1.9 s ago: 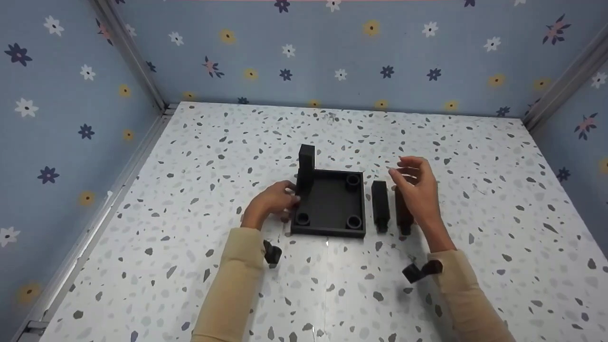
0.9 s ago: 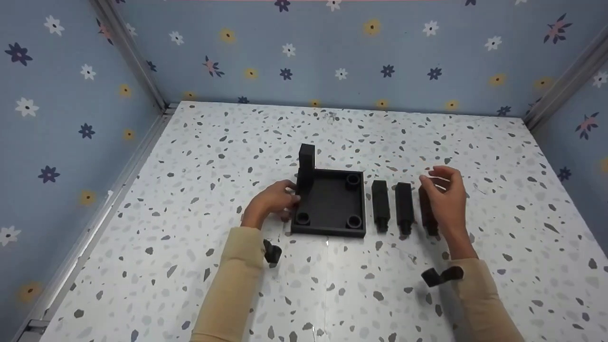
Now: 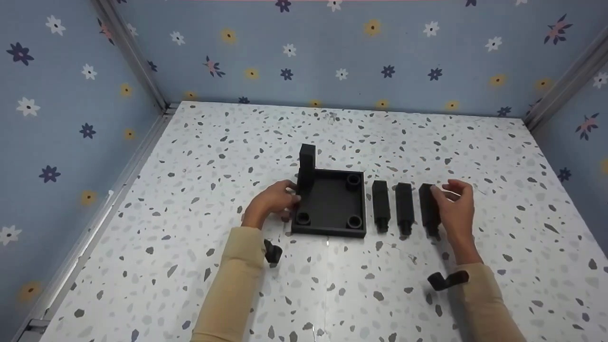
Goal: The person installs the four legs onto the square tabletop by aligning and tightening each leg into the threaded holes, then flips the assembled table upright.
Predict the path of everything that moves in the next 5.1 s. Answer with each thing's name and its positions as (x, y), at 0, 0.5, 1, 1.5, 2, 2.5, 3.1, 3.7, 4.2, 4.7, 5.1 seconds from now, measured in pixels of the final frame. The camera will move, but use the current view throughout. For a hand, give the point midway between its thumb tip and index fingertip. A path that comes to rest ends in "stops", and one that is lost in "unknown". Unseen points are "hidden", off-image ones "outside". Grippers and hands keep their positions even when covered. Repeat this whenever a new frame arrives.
black square table leg: (429, 208) (429, 208) (428, 207) (429, 205) (431, 201) (431, 192) (425, 176) (409, 167) (393, 163) (381, 162) (372, 162)
right hand: (434, 178) (429, 182) (426, 184) (430, 183) (434, 176) (435, 169) (428, 155) (413, 151) (398, 147) (385, 148) (376, 148)

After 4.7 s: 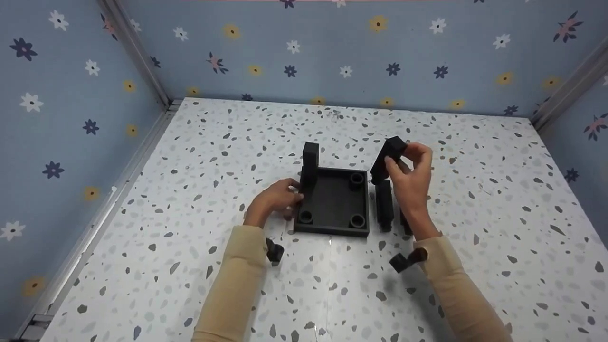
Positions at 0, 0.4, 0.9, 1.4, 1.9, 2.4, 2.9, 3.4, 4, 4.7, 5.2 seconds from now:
black square table leg: (386, 161) (377, 161) (369, 161) (363, 162) stops
right hand: (389, 147) (381, 147) (373, 147) (365, 148) (363, 150) (362, 151) (361, 148) (358, 145) stops

